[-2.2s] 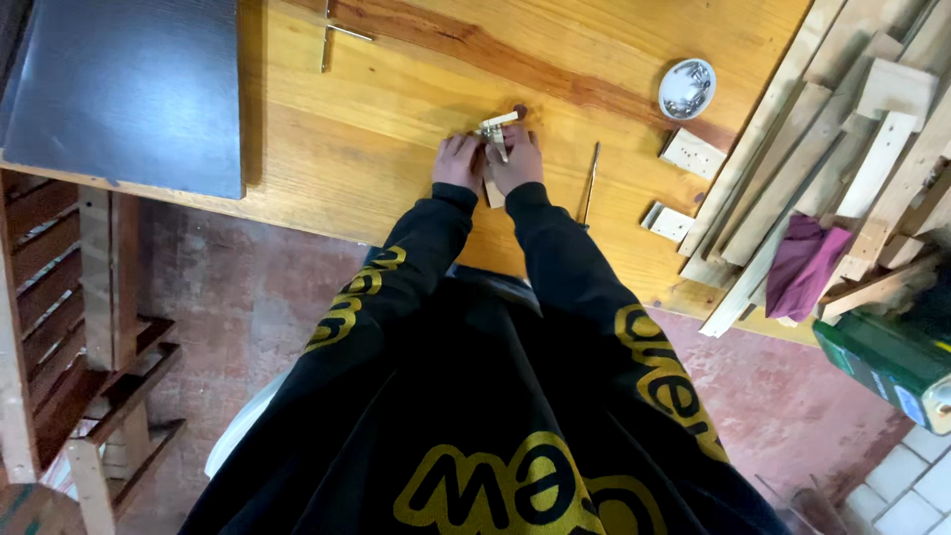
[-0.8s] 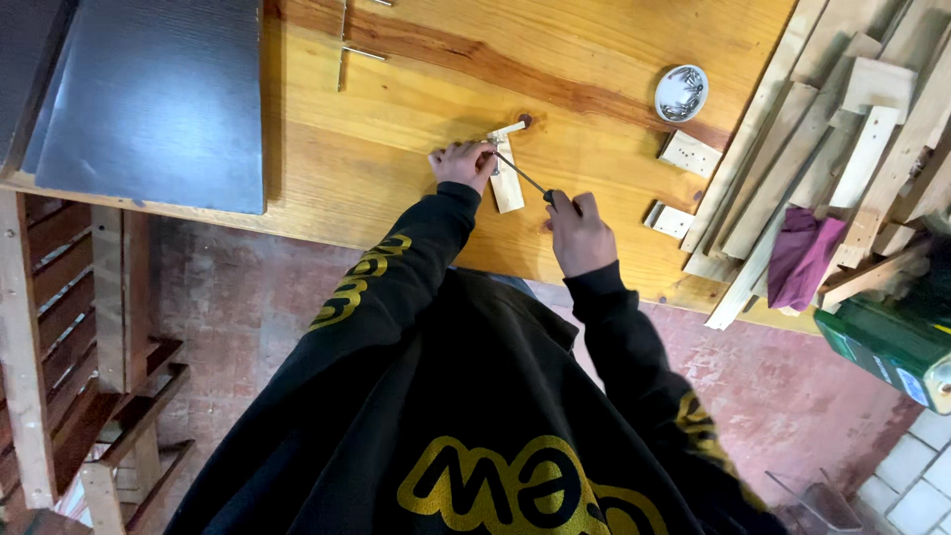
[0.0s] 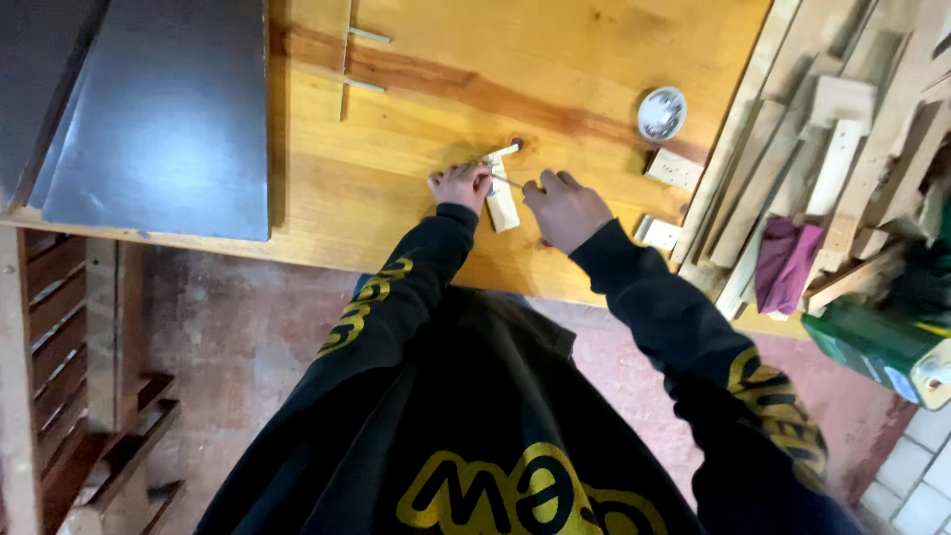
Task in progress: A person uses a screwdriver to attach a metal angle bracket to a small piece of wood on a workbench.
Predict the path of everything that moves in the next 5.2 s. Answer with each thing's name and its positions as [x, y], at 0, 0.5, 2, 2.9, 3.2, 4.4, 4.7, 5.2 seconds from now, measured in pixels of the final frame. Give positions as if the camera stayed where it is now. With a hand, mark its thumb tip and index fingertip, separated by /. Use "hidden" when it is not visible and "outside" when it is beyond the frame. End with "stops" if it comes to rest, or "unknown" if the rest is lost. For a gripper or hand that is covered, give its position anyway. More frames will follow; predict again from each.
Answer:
screwdriver with black and green handle: [519, 186] [518, 189] [513, 176] [520, 190] [514, 184] [510, 182] [507, 183] [571, 211]
right hand: [538, 200]/[532, 190] [537, 200]/[533, 193] [539, 200]/[512, 163] [521, 244]/[530, 204] [524, 197]/[534, 194] [528, 193]/[528, 196] [524, 193]/[524, 195] [576, 240]/[592, 242]

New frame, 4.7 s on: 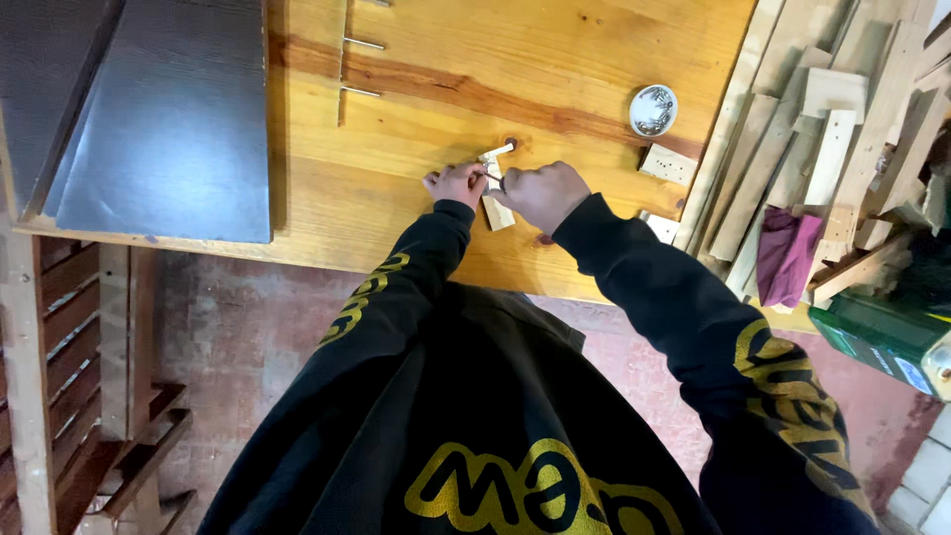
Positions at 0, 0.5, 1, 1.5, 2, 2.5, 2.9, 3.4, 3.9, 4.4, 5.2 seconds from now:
screwdriver with black and green handle: [499, 180] [568, 211] [571, 215] [571, 215] [571, 215] [571, 215] [571, 215] [571, 215] hidden hidden hidden
L-shaped wooden assembly with bracket: [495, 186] [494, 183] [502, 188] [481, 180] [481, 175] [487, 179] [488, 183] [479, 147] [478, 40] [493, 89] [493, 95]
left hand: [485, 177]/[482, 175] [484, 178]/[480, 171] [504, 171]/[528, 152] [476, 154]/[480, 132] [473, 175]/[483, 129] [474, 193]/[489, 126] [470, 199]/[478, 128] [459, 225]/[456, 183] [445, 265]/[451, 237] [460, 108]/[491, 46] [480, 102]/[501, 52]
right hand: [517, 191]/[517, 193] [574, 240]/[590, 242] [484, 229]/[524, 188] [512, 203]/[501, 193] [517, 188]/[508, 183] [520, 181]/[517, 180] [505, 197]/[509, 164] [493, 153]/[493, 153] [488, 57]/[490, 44] [502, 101]/[505, 93] [504, 108]/[509, 103]

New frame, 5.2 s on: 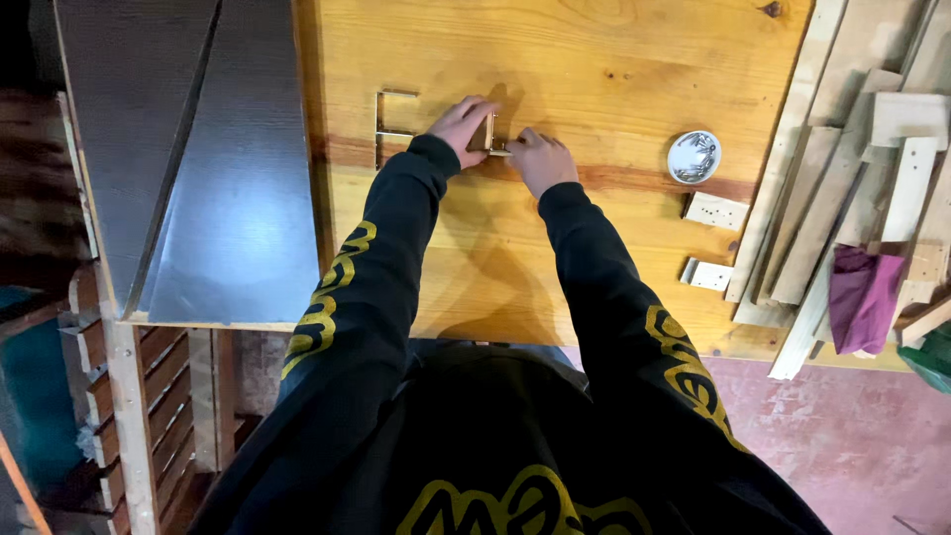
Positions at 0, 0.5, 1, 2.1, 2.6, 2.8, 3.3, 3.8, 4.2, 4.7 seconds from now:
metal angle bracket: [376, 173] [376, 173] [376, 173] [376, 173] [376, 173] [376, 173] [376, 173] [376, 173] [376, 173] [363, 190]
left hand: [484, 155]/[500, 106] [484, 155]/[494, 108] [480, 154]/[494, 98] [477, 151]/[485, 104] [482, 156]/[497, 102] [483, 152]/[489, 100] [468, 147]/[473, 86] [470, 145]/[484, 101] [467, 138]/[476, 92] [368, 196]/[359, 168]
right hand: [508, 158]/[513, 152] [512, 153]/[512, 143] [546, 182]/[522, 153] [505, 160]/[504, 134] [538, 207]/[501, 146] [501, 155]/[493, 133] [496, 164]/[495, 125] [495, 154]/[491, 128] [496, 159]/[498, 122] [551, 254]/[586, 235]

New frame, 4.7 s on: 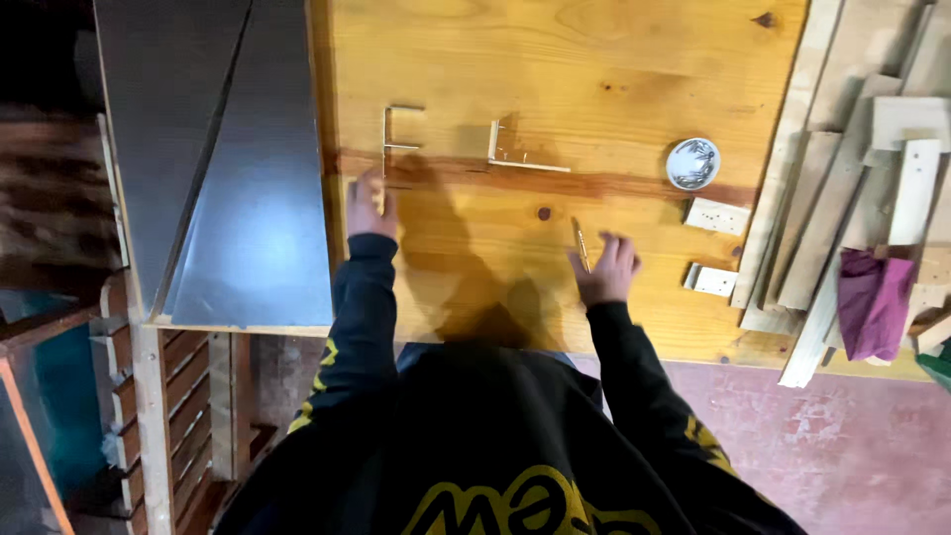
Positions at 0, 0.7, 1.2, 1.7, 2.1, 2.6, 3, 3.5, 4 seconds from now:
screwdriver with black and green handle: [581, 248] [587, 280] [591, 289] stops
metal angle bracket: [383, 190] [411, 214] [488, 305] [494, 330] [469, 321] [484, 312] [488, 298] [523, 284] [529, 272]
small wooden block with holes: [715, 281] [715, 281] [703, 279] [687, 289] [530, 284] [530, 270] [524, 267] [524, 272] [523, 276]
left hand: [388, 196]/[380, 170] [401, 222]/[398, 227] [467, 305]/[470, 299] [480, 334]/[473, 328] [461, 330]/[454, 320] [480, 316]/[475, 309] [481, 303]/[476, 296] [509, 288]/[510, 282] [518, 276]/[520, 266]
right hand: [566, 252]/[601, 232] [585, 306]/[610, 303] [697, 307]/[726, 278] [684, 310]/[700, 282] [532, 305]/[537, 274] [511, 302]/[540, 261] [538, 287]/[531, 260] [536, 286]/[535, 276] [540, 270]/[543, 267]

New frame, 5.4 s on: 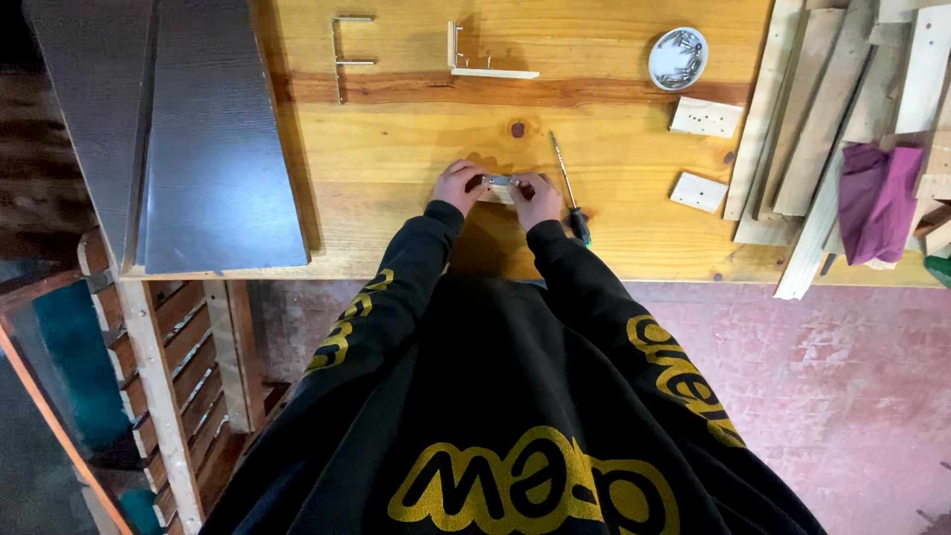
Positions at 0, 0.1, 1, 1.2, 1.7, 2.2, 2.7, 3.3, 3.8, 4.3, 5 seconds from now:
left hand: [487, 185]/[490, 170] [485, 188]/[486, 167] [503, 205]/[498, 178] [504, 201]/[494, 180] [505, 204]/[499, 176] [510, 203]/[504, 176] [509, 205]/[504, 177] [499, 190]/[498, 187] [500, 201]/[500, 204] [498, 205]/[498, 208] [502, 198]/[503, 200]
right hand: [511, 189]/[512, 178] [512, 187]/[514, 178] [664, 91]/[658, 87] [686, 72]/[682, 71] [675, 51]/[667, 47] [665, 64]/[669, 59] [596, 143]/[592, 133] [542, 197]/[538, 194] [522, 176]/[520, 172] [526, 186]/[515, 175] [518, 175]/[514, 172]

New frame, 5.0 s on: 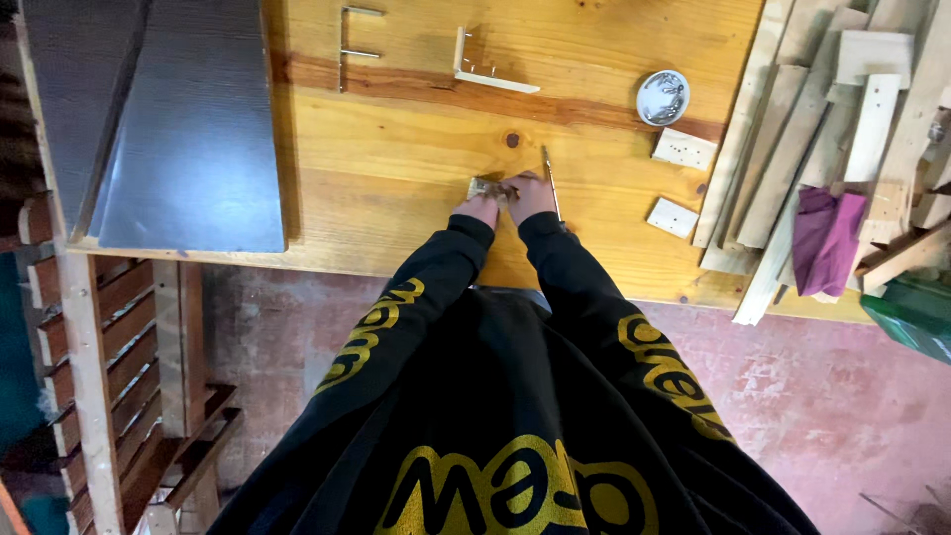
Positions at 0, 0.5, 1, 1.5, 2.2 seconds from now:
screwdriver with black and green handle: [554, 195] [554, 195] [556, 206] [557, 222] [552, 223]
left hand: [488, 207]/[488, 210] [504, 195]/[499, 181] [503, 194]/[503, 186] [506, 191]/[504, 184] [511, 192]/[510, 184]
right hand: [505, 187]/[501, 184] [507, 188]/[504, 191] [541, 235]/[577, 221] [563, 233]/[572, 225] [559, 236]/[568, 221]

